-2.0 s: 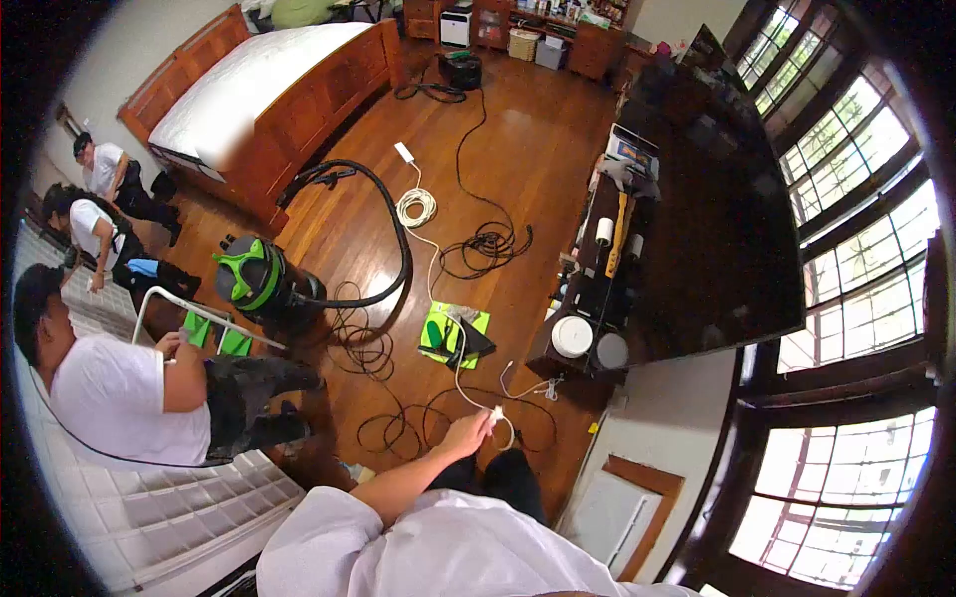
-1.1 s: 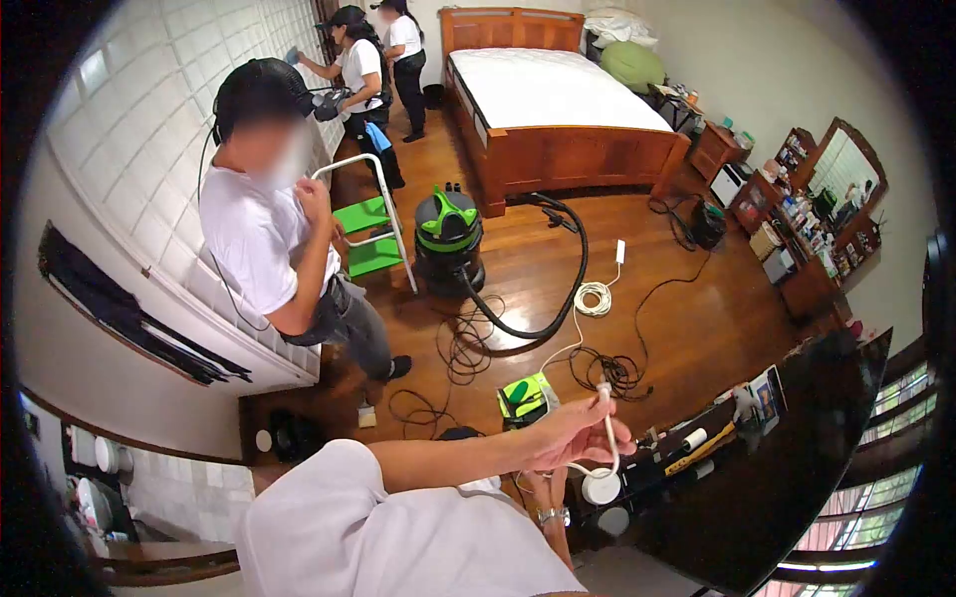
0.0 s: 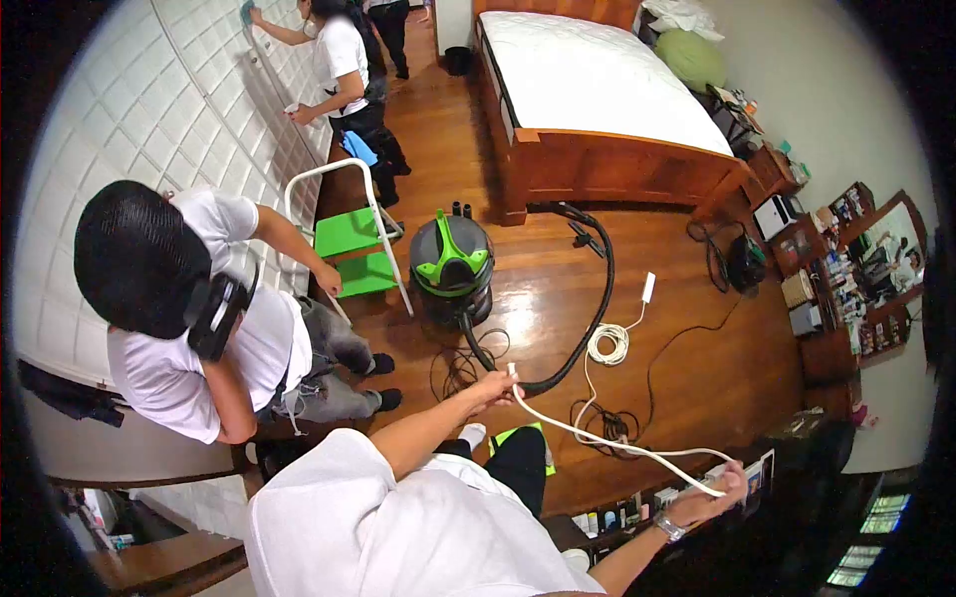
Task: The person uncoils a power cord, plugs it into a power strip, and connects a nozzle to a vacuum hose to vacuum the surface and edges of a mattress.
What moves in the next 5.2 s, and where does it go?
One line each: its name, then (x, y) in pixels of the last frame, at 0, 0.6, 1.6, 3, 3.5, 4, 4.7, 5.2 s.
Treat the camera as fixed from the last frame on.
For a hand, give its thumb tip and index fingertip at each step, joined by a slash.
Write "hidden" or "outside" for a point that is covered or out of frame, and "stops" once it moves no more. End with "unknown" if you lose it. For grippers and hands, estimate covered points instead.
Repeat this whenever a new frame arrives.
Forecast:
white extension cord: (612, 445) (634, 377) (603, 98) (444, 46) (444, 36) (435, 17) outside (466, 25)
left hand: (516, 375)/(517, 385) (543, 315)/(547, 321) (512, 68)/(510, 72) (439, 24)/(438, 25) (439, 26)/(436, 27) (411, 15)/(410, 18) outside (456, 23)/(456, 25)
right hand: (740, 477)/(730, 467) (723, 385)/(717, 396) (694, 125)/(695, 128) (461, 55)/(465, 65) (458, 26)/(461, 34) (453, 5)/(454, 12) outside (471, 25)/(471, 29)

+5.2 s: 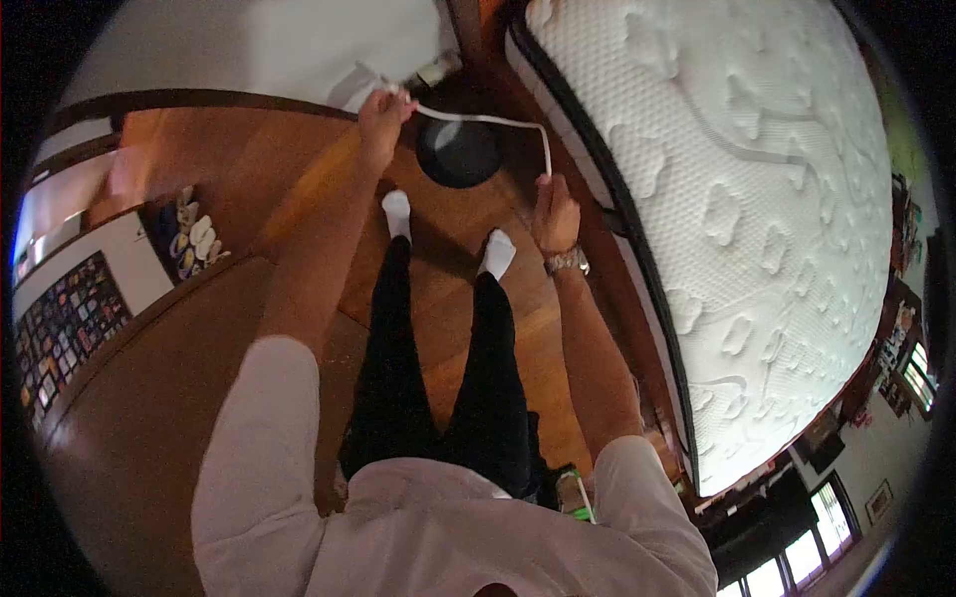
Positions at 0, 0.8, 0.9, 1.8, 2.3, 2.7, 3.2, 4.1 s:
white extension cord: (478, 118) (529, 146) (528, 144) (564, 280) stops
left hand: (401, 87)/(402, 89) (454, 80)/(453, 77) (453, 80)/(452, 78) (388, 128)/(381, 128) (370, 254)/(366, 252) (617, 399)/(612, 390) (718, 471)/(725, 462) (724, 489)/(733, 473)
right hand: (541, 173)/(545, 186) (534, 165)/(535, 169) (533, 162)/(535, 166) (495, 300)/(508, 292) (500, 442)/(496, 438) (607, 493)/(602, 485) (616, 531)/(613, 524) (602, 546)/(598, 543)

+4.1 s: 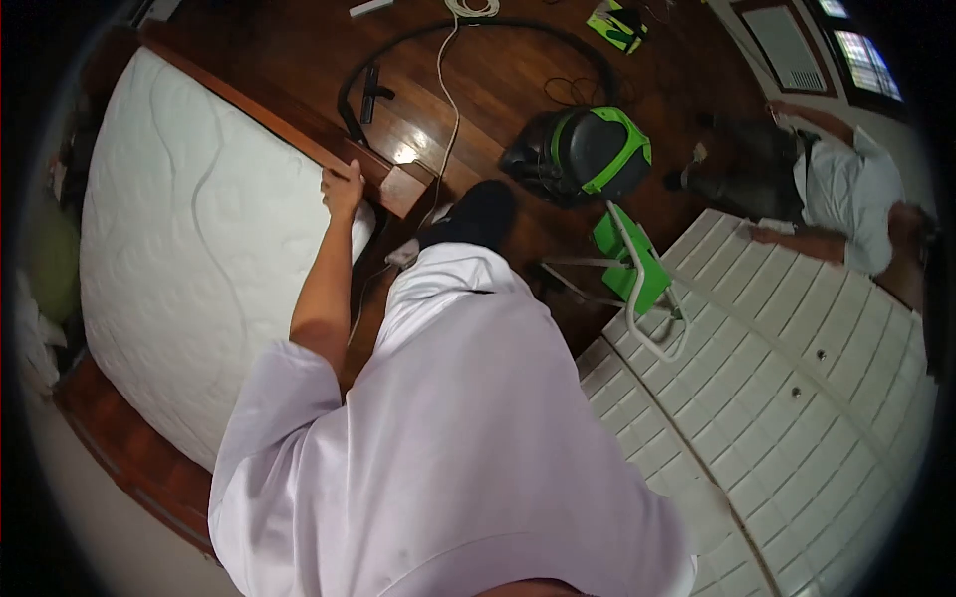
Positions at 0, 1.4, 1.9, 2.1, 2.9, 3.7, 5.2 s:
white extension cord: (453, 104) (453, 104) (453, 104) (497, 5) outside (469, 11) outside
black vacuum hose with clear nozzle: (493, 22) (493, 22) (493, 22) (493, 22) (441, 7) outside outside
left hand: (355, 158)/(323, 166) (295, 144)/(268, 156) (295, 142)/(265, 142) (301, 134)/(267, 139) outside (393, 45)/(400, 72) outside
right hand: (545, 345)/(545, 345) (478, 33)/(481, 33) (461, 36)/(467, 32) (460, 18)/(464, 14) outside outside outside

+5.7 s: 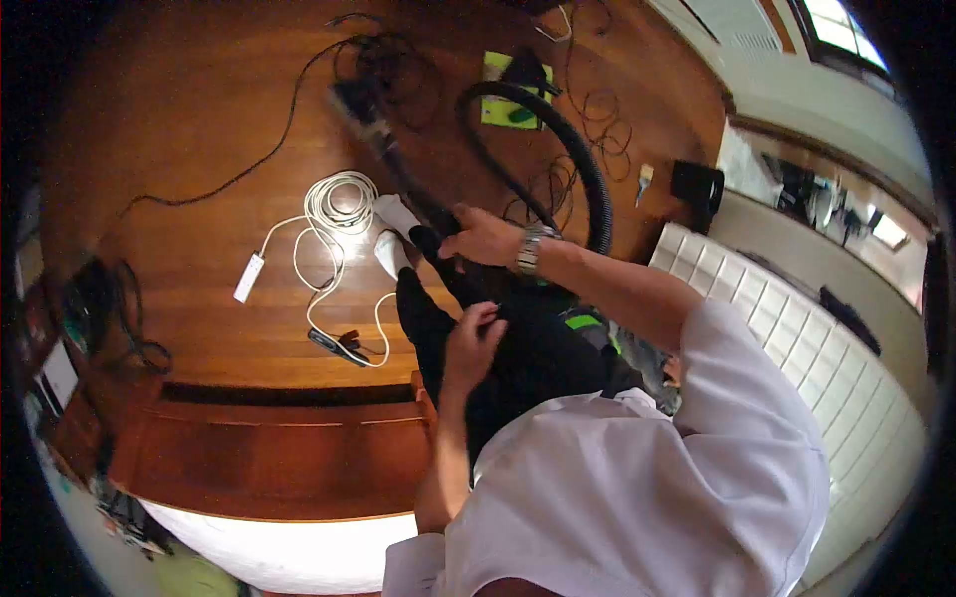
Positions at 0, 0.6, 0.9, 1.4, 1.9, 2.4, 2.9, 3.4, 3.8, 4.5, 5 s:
black vacuum hose with clear nozzle: (448, 231) (644, 250) (659, 219) (647, 226) (666, 250) (657, 261) (663, 291) (705, 378) (564, 482) (453, 429) (295, 381)
black vacuum power cord: (595, 134) (595, 134) (595, 134) (595, 134) (595, 134) (579, 91) (662, 134) (749, 234) (672, 391) (437, 361) (347, 323)
left hand: (503, 322)/(491, 310) (415, 235)/(404, 227) (512, 148)/(507, 142) (521, 145)/(526, 146) (501, 111)/(519, 110) (609, 38)/(613, 34) (671, 132)/(683, 136) (758, 247)/(765, 249) (681, 395)/(680, 412) (435, 346)/(429, 350) (338, 301)/(340, 304)
right hand: (442, 256)/(441, 230) (657, 259)/(660, 236) (665, 220)/(665, 214) (659, 200)/(659, 203) (673, 209)/(673, 211) (670, 204)/(672, 207) (711, 221)/(715, 230) (775, 351)/(772, 360) (678, 519)/(673, 528) (524, 528)/(521, 534) (340, 473)/(340, 470)

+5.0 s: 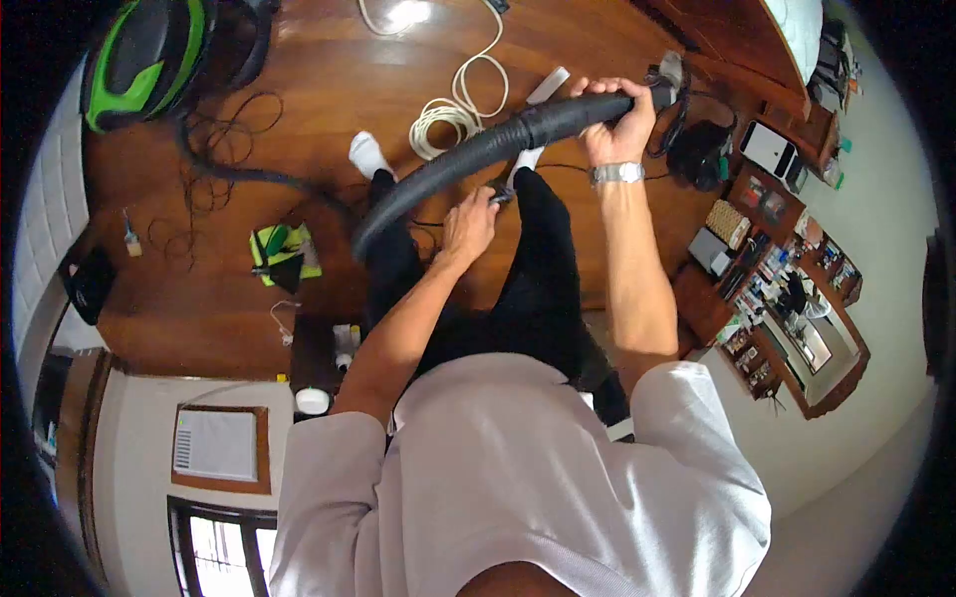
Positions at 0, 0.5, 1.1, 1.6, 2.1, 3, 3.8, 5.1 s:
white power strip: (548, 85) (548, 85) (563, 90) (566, 71) (558, 61) (545, 35) stops
black vacuum hose with clear nozzle: (575, 115) (626, 103) (596, 110) (579, 84) (566, 76) (580, 83) (497, 97) (489, 88)
black vacuum power cord: (497, 196) (548, 88) (551, 88) (546, 87) (541, 65) (524, 74) (532, 70) (552, 52)
left hand: (495, 201)/(492, 185) (550, 104)/(551, 85) (554, 114)/(543, 96) (546, 91)/(545, 83) (538, 72)/(535, 60) (528, 102)/(521, 83) (509, 99)/(502, 92) (501, 89)/(486, 86)
right hand: (626, 78)/(622, 84) (639, 88)/(638, 83) (601, 88)/(598, 82) (587, 62)/(582, 49) (578, 49)/(579, 38) (582, 54)/(577, 56) (525, 66)/(534, 70) (547, 49)/(555, 59)

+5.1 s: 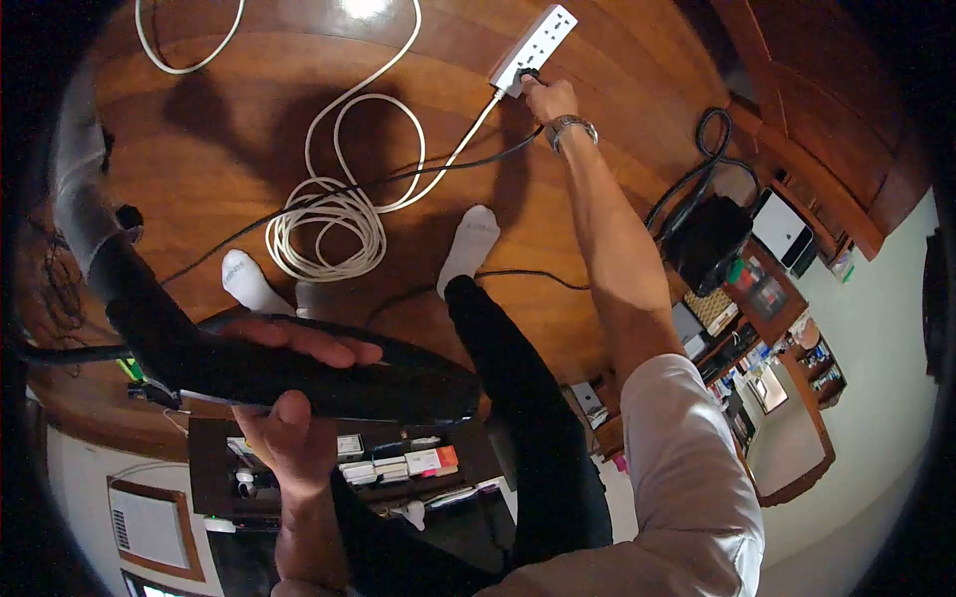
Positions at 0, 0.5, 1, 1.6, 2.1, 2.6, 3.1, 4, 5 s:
black vacuum hose with clear nozzle: (261, 373) (227, 401) (157, 452) (160, 396) (116, 411) (96, 366) hidden hidden hidden
black vacuum power cord: (529, 79) (526, 75) (154, 354) stops
black vacuum floor nozzle: hidden hidden outside hidden (123, 424) (139, 398) (135, 424) stops
left hand: (293, 399)/(271, 321) (250, 431)/(235, 343) (158, 470)/(149, 403) (164, 423)/(155, 386) (107, 432)/(104, 367) (103, 454)/(88, 404) unknown
right hand: (520, 73)/(531, 91) (520, 67)/(523, 80) outside (300, 38)/outside (128, 420)/(127, 407) (167, 391)/(163, 375) unknown

